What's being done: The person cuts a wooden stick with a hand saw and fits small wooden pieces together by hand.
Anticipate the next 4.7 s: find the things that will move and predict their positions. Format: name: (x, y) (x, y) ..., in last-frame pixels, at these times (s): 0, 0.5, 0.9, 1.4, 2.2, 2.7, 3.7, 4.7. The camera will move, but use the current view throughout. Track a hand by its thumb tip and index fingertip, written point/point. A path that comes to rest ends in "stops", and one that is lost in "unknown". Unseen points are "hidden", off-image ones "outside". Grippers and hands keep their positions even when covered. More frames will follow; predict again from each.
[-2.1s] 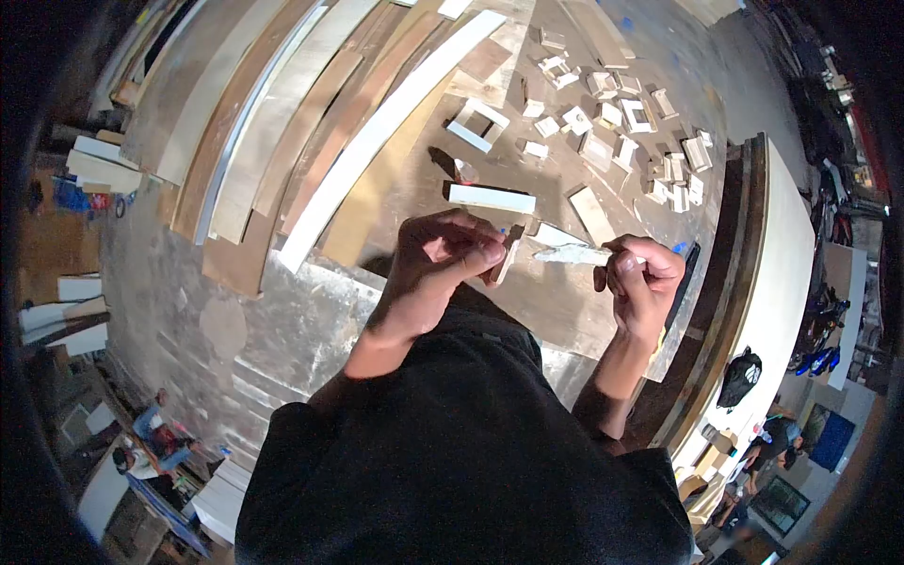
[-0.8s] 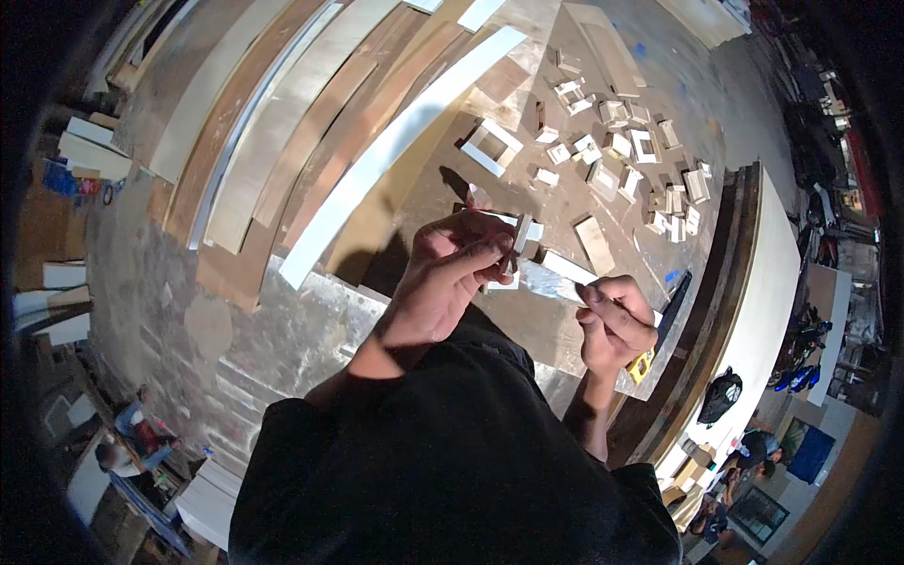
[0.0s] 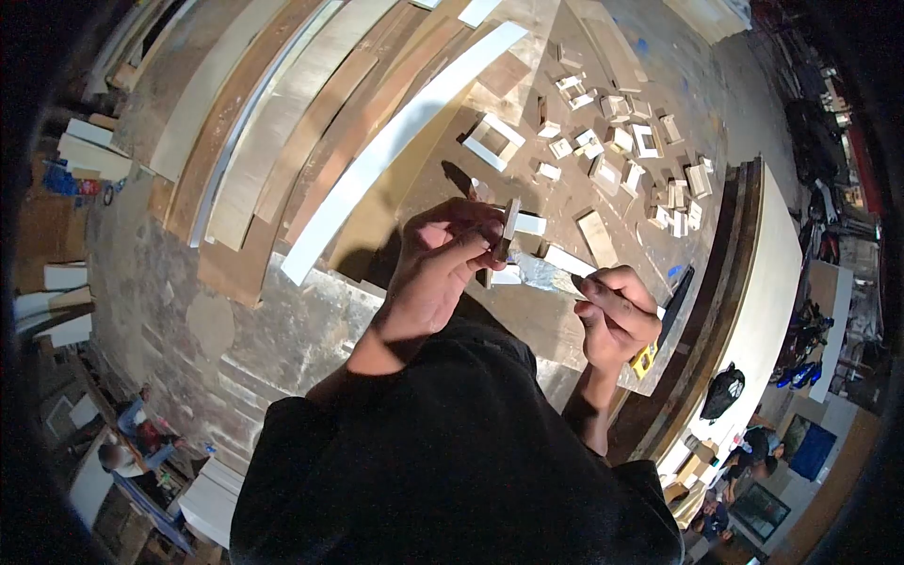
small thin wooden piece: (507, 230) (504, 243) (520, 261) (523, 272) (528, 286) (508, 271) (419, 235) (409, 209)
wooden glue spreader stick: (559, 281) (575, 277) (574, 298) (569, 311) (570, 292) (557, 291) (517, 197) (505, 192)
left hand: (481, 234)/(488, 211) (483, 240)/(475, 215) (494, 266)/(485, 223) (502, 278)/(490, 227) (506, 287)/(496, 240) (486, 274)/(481, 235) (405, 238)/(406, 227) (388, 216)/(388, 201)
right hand: (573, 297)/(584, 283) (580, 302)/(606, 290) (590, 300)/(593, 301) (586, 307)/(590, 311) (594, 296)/(596, 297) (582, 295)/(584, 295) (518, 197)/(519, 190) (509, 191)/(507, 189)

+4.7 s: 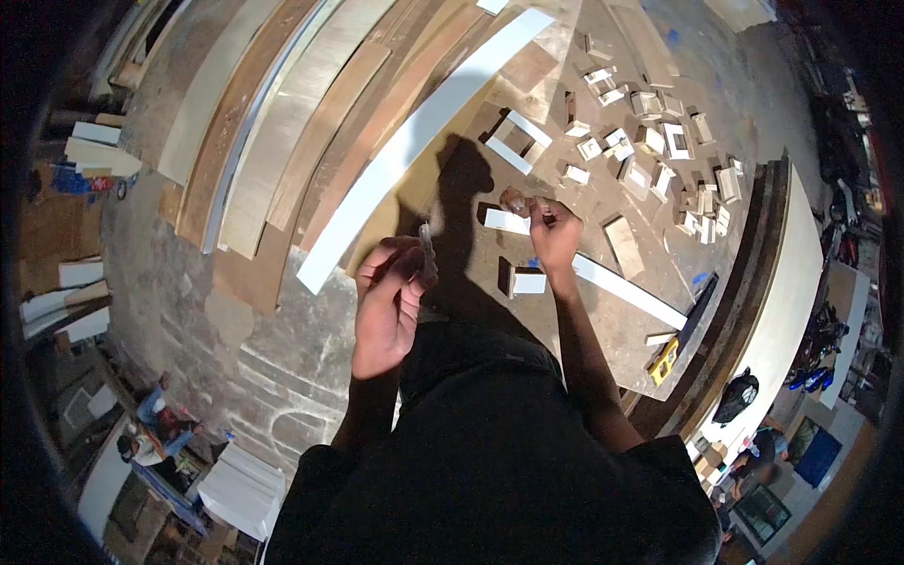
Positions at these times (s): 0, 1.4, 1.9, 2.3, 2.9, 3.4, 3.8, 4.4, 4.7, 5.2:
small thin wooden piece: (428, 251) (545, 323) (548, 335) (549, 336) (564, 334) (569, 335) (581, 354) (589, 376) stops
wooden glue spreader stick: (531, 206) (619, 347) (603, 376) (605, 361) (601, 383) (602, 397) (642, 384) (635, 363) (638, 367) (641, 389)
left hand: (405, 260)/(405, 243) (521, 318)/(525, 309) (514, 332)/(527, 321) (512, 335)/(528, 320) (527, 336)/(543, 316) (540, 334)/(549, 323) (560, 352)/(565, 341) (571, 372)/(580, 355) stops
right hand: (536, 206)/(534, 202) (641, 365)/(646, 361) (610, 400)/(623, 396) (618, 392)/(622, 389) (599, 409)/(608, 410) (612, 436)/(617, 410) (687, 390)/(660, 390) (675, 370)/(650, 373) (679, 376)/(652, 375) (691, 380)/(669, 380)

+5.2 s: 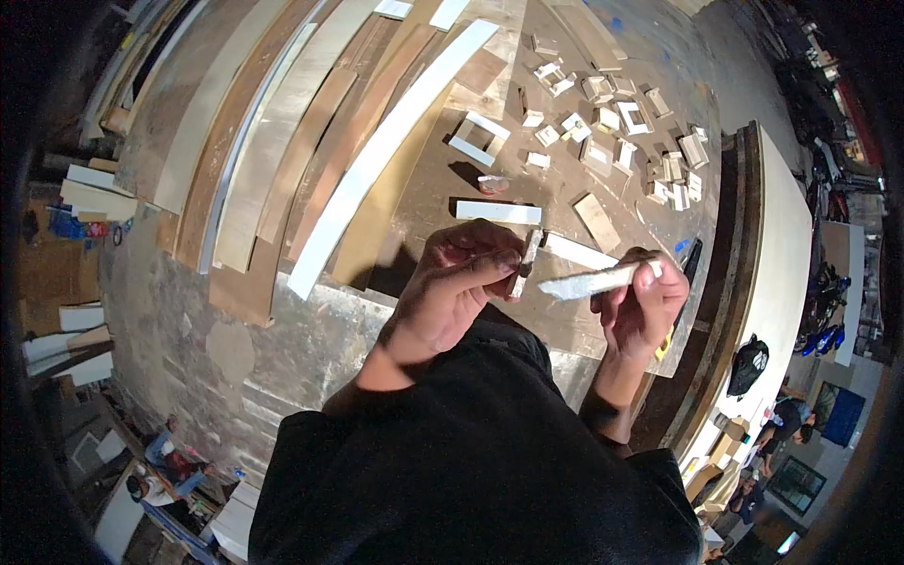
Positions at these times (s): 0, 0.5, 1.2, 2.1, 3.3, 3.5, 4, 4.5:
small thin wooden piece: (525, 264) (532, 278) (526, 273) (514, 275) (488, 285) (536, 303) (601, 352) (623, 366)
wooden glue spreader stick: (596, 281) (583, 273) (567, 291) (575, 240) (495, 181) stops
left hand: (503, 258)/(509, 244) (505, 267)/(518, 255) (495, 268)/(508, 255) (488, 264)/(501, 254) (474, 277)/(473, 259) (530, 289)/(524, 256) (604, 345)/(599, 301) (626, 355)/(613, 313)
right hand: (649, 265)/(629, 275) (631, 250)/(618, 267) (606, 261)/(598, 284) (622, 221)/(607, 238) (523, 207)/(518, 203) (565, 299)/(548, 273) (619, 367)/(599, 335) (640, 385)/(626, 357)

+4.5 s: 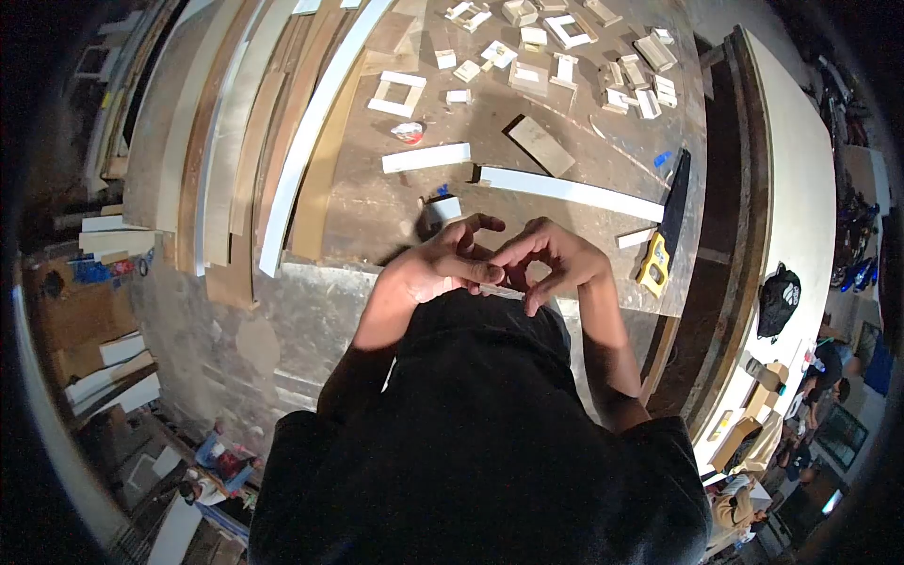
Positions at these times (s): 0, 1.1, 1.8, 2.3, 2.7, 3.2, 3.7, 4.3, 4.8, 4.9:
small thin wooden piece: (501, 292) (508, 242) (530, 229) (533, 207) (554, 182) (567, 184) (574, 188) (579, 196) (584, 197) (588, 195)
white-faced wooden block with end piece: (445, 209) (445, 209) (448, 211) (470, 193) (506, 186) (523, 191) (530, 195) (536, 205) stops
left hand: (496, 276)/(500, 230) (463, 227)/(454, 189) (443, 218)/(446, 199) (475, 201)/(475, 178) (517, 199)/(520, 168) (531, 206)/(543, 169) (539, 209)/(547, 173) (541, 219)/(556, 180) stops
right hand: (528, 316)/(489, 278) (511, 258)/(505, 234) (534, 245)/(529, 223) (536, 226)/(537, 201) (556, 210)/(557, 171) (567, 212)/(569, 171) (573, 217)/(577, 175) (577, 226)/(576, 176) stops

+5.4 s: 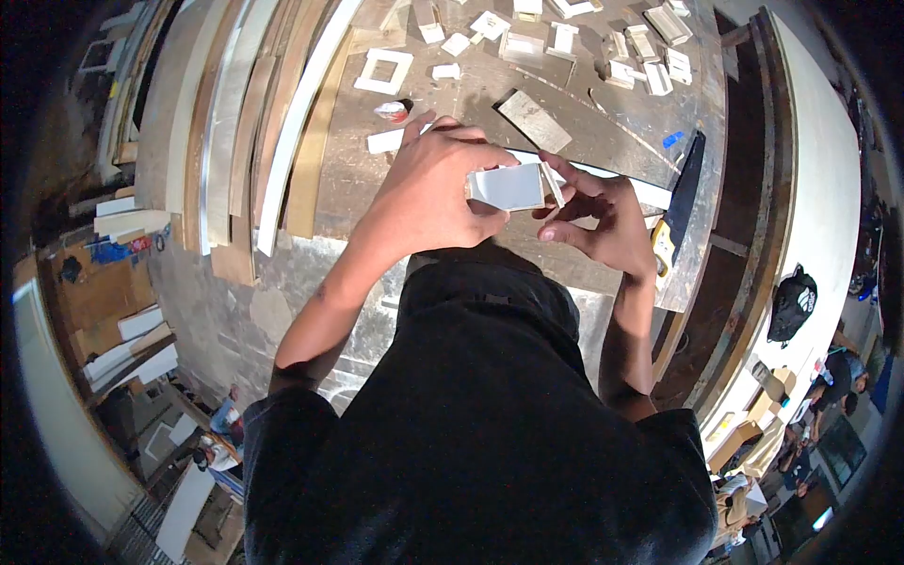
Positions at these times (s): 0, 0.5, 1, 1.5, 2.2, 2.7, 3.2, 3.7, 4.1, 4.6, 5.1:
small thin wooden piece: (552, 185) (543, 187) (545, 196) (549, 198) (549, 200) (550, 202) (551, 199) (542, 191) (526, 160) (508, 151) (499, 153)
white-faced wooden block with end piece: (507, 188) (506, 192) (507, 201) (508, 202) (511, 205) (511, 210) (509, 206) (505, 200) (503, 173) (500, 174) (518, 196)
left hand: (494, 214)/(507, 169) (492, 217)/(506, 173) (493, 222)/(508, 180) (495, 224)/(508, 184) (494, 228)/(511, 188) (496, 231)/(511, 189) (492, 233)/(509, 185) (494, 231)/(503, 180) (494, 205)/(491, 174) (523, 200)/(478, 189) (453, 144)/(470, 138)
right hand: (542, 234)/(540, 177) (549, 216)/(541, 184) (552, 221)/(543, 201) (553, 222)/(544, 178) (556, 222)/(547, 183) (553, 228)/(544, 185) (555, 226)/(548, 171) (548, 227)/(543, 168) (523, 202)/(521, 170) (534, 178)/(521, 179) (540, 180)/(525, 181)

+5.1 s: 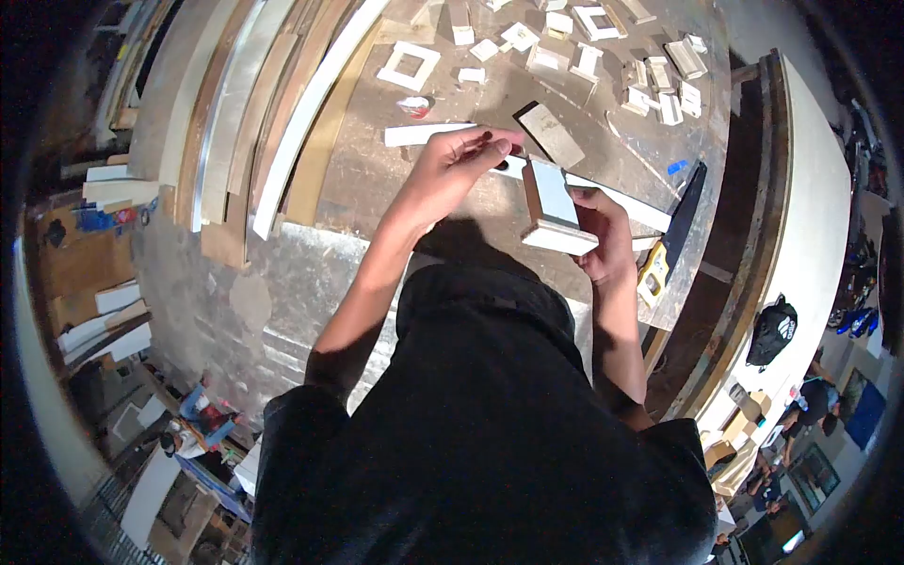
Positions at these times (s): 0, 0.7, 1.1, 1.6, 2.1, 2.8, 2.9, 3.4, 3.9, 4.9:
small thin wooden piece: (541, 161) (445, 146) (377, 127) (336, 115) (327, 115) (312, 123) (316, 122) (312, 123) (308, 125) (295, 143)
white-faced wooden block with end piece: (554, 203) (465, 190) (391, 162) (342, 148) (333, 146) (320, 151) (325, 150) (321, 154) (317, 159) (301, 173)
left hand: (507, 145)/(520, 142) (415, 158)/(432, 145) (348, 146)/(354, 128) (299, 114)/(316, 107) (298, 116)/(317, 110) (278, 125)/(301, 112) (281, 125)/(302, 113) (280, 128)/(297, 118) (268, 129)/(287, 118) (253, 166)/(247, 134)
right hand: (578, 191)/(561, 191) (492, 174)/(483, 162) (424, 149)/(413, 146) (382, 130)/(371, 132) (362, 126)/(355, 128) (347, 129)/(340, 132) (349, 128)/(350, 131) (348, 131)/(345, 131) (348, 136)/(346, 137) (344, 136)/(336, 155)

